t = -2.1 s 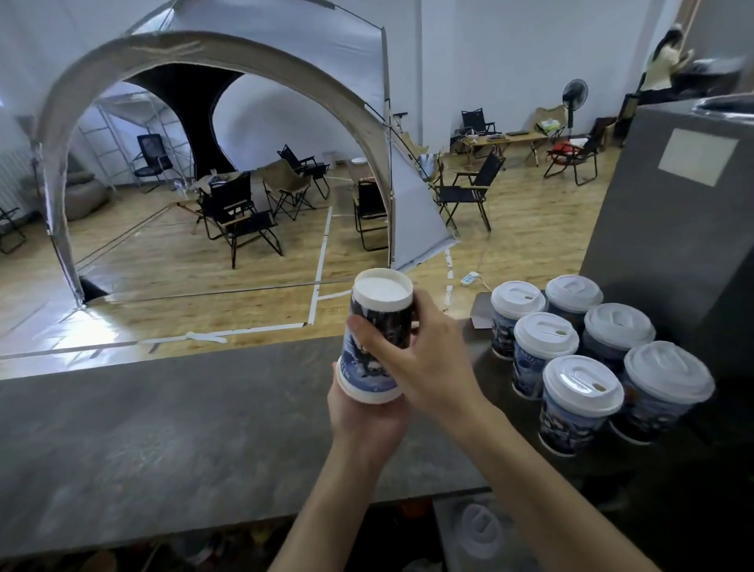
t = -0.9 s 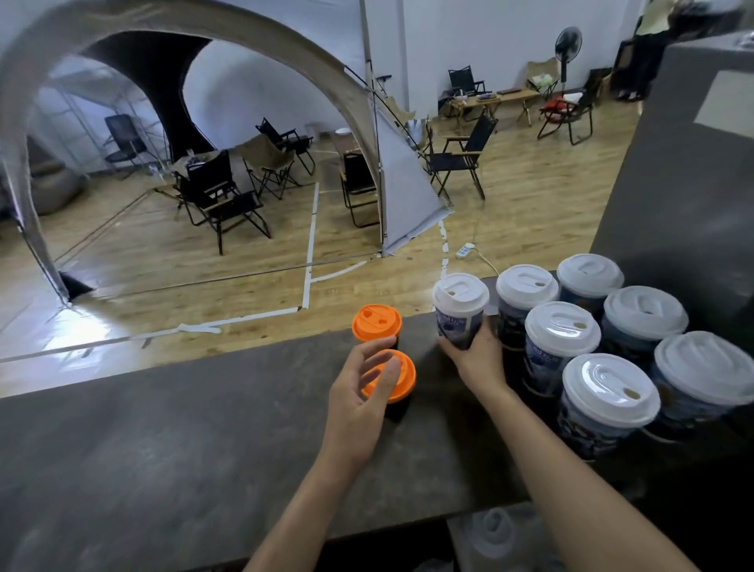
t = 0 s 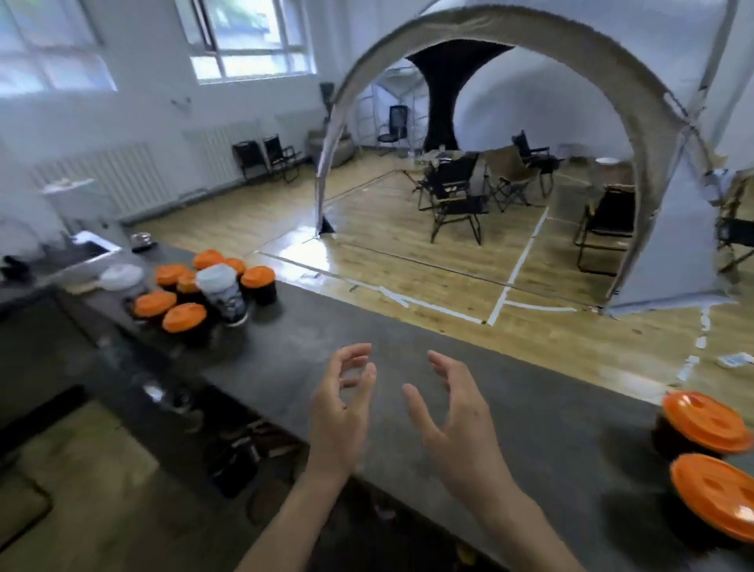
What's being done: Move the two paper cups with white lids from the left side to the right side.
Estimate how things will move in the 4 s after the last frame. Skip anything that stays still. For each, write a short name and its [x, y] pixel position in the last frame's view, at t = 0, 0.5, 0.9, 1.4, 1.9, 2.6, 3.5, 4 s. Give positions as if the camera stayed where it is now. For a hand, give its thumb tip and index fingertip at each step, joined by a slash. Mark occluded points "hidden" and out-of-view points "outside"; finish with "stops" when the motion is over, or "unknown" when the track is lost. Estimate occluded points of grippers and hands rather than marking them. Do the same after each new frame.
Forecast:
blue printed paper cup with white lid: [223, 295] [223, 295] [223, 295] [223, 292] [381, 336] [614, 497] [629, 498] [634, 523]
blue printed paper cup with white lid: [126, 290] [126, 290] [126, 290] [108, 261] [321, 313] [527, 440] stops
left hand: [371, 364]/[371, 347] [136, 312]/[128, 303] [137, 268]/[116, 255] [125, 264]/[105, 238] [333, 323]/[325, 282] [558, 460]/[535, 398] [678, 530]/[652, 473] [657, 508]/[636, 479]
right hand: [405, 387]/[427, 348] [185, 311]/[205, 288] [188, 282]/[205, 258] [200, 293]/[208, 272] [356, 339]/[374, 313] [606, 521]/[662, 474] [590, 559]/[638, 509] outside/[656, 523]

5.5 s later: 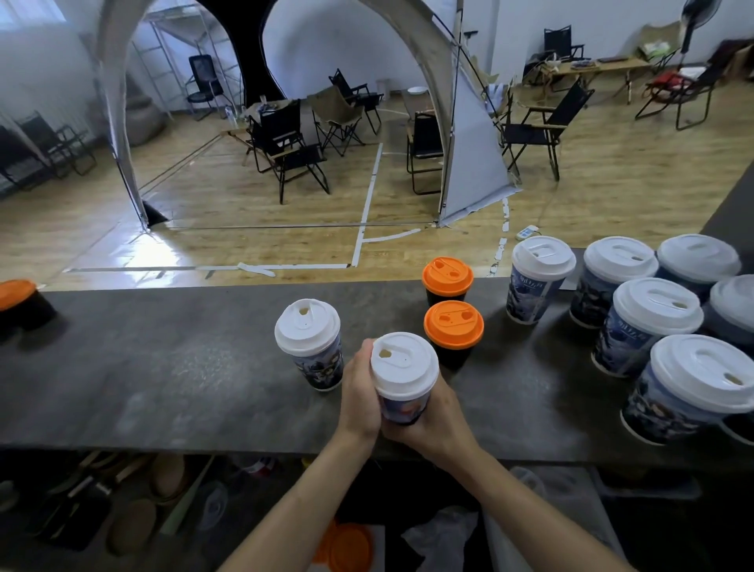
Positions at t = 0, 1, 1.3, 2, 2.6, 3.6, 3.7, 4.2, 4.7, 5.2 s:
left hand: [374, 336]/[405, 345] [365, 345]/[397, 349] [369, 337]/[407, 346] [376, 331]/[407, 347] [374, 325]/[412, 341] [382, 330]/[410, 345] [390, 328]/[415, 346] [368, 340]/[400, 349] [376, 332]/[405, 345] [376, 329]/[406, 341]

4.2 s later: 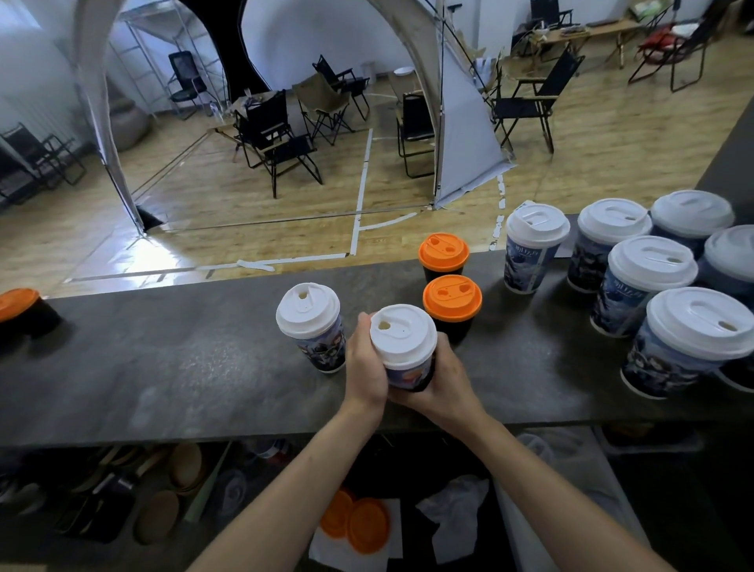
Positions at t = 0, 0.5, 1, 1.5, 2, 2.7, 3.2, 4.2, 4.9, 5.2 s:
blue printed paper cup with white lid: [404, 347] [409, 348] [408, 347] [409, 347] [412, 239] outside outside outside outside outside
left hand: [368, 318]/[400, 324] [376, 310]/[405, 319] [375, 307]/[405, 316] [372, 315]/[404, 321] [349, 172]/[415, 190] outside outside outside outside outside
right hand: [384, 390]/[411, 333] [388, 390]/[409, 324] [389, 387]/[413, 328] [384, 387]/[415, 328] [377, 279]/[393, 241] outside outside outside outside outside

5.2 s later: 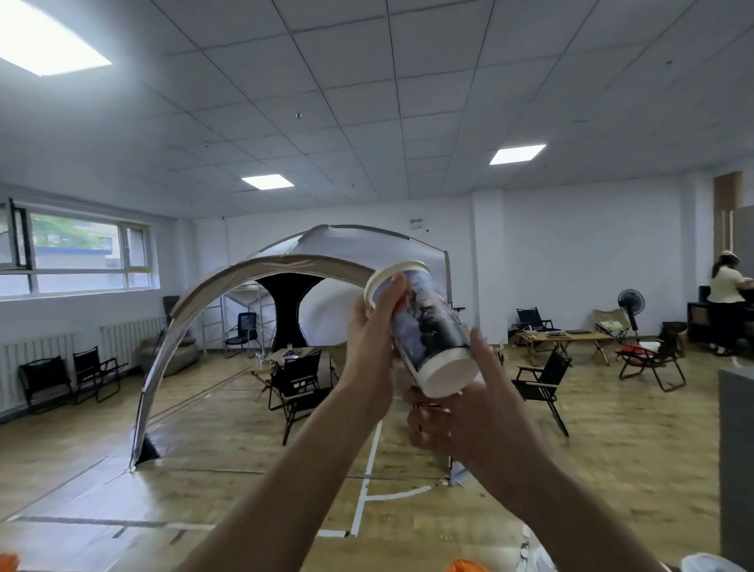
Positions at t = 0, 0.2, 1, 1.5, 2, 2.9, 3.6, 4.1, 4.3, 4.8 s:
blue printed paper cup with white lid: [421, 329] [420, 327] [422, 340] [423, 349] [407, 364] [422, 360] [429, 363] [434, 362] [428, 366] [424, 417]
left hand: [418, 282]/[405, 291] [402, 282]/[416, 294] [432, 314]/[397, 292] [412, 334]/[398, 304] [397, 328]/[389, 314] [396, 339]/[401, 333] [412, 324]/[431, 337] [411, 342]/[432, 350] [408, 344]/[425, 348] [382, 376]/[402, 385]
right hand: [461, 331]/[396, 371] [454, 339]/[396, 379] [450, 351]/[396, 385] [467, 358]/[403, 400] [432, 376]/[392, 411] [453, 357]/[392, 395] [457, 351]/[412, 397] [458, 346]/[408, 401] [464, 353]/[395, 405] [432, 430]/[454, 428]

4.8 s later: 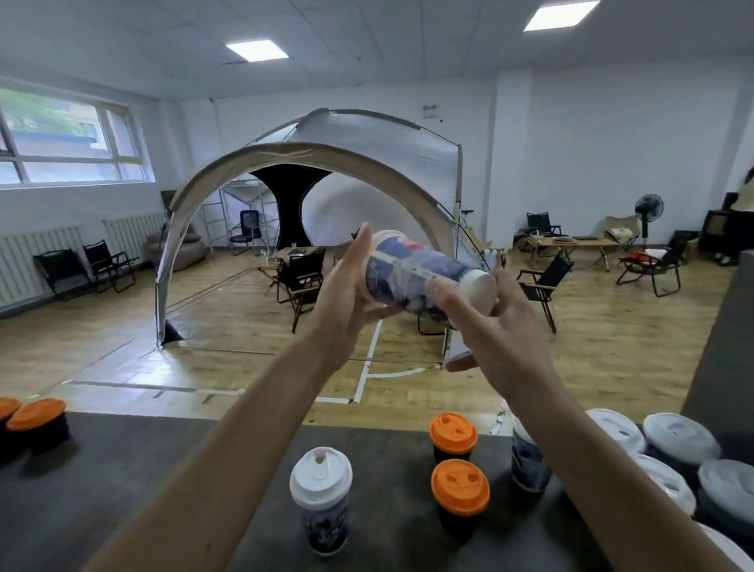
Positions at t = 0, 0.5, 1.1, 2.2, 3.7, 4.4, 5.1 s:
blue printed paper cup with white lid: [424, 278] [440, 363] [519, 492] [558, 494] stops
blue printed paper cup with white lid: [323, 499] [323, 499] [323, 499] [338, 498] [377, 535] [379, 535] [392, 532]
left hand: [382, 233]/[403, 250] [380, 374]/[430, 372] [508, 425]/[515, 414] [357, 477]/[334, 437] [348, 487]/[378, 500] [350, 493]/[379, 508] [358, 494]/[392, 500]
right hand: [433, 282]/[456, 286] [429, 332]/[450, 313] [507, 551]/[536, 505] [464, 557]/[479, 531] outside/[387, 524] outside/[387, 525] [364, 571]/[396, 511]

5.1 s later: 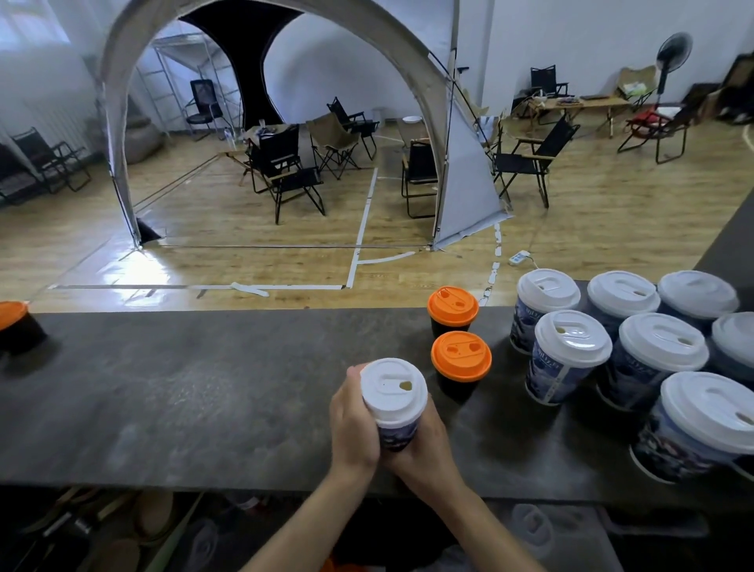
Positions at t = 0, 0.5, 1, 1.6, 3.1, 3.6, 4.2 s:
left hand: [356, 371]/[393, 374] [361, 350]/[398, 369] [354, 359]/[387, 376] [366, 354]/[397, 374] [361, 351]/[398, 371] [362, 361]/[395, 369] [364, 344]/[400, 362]

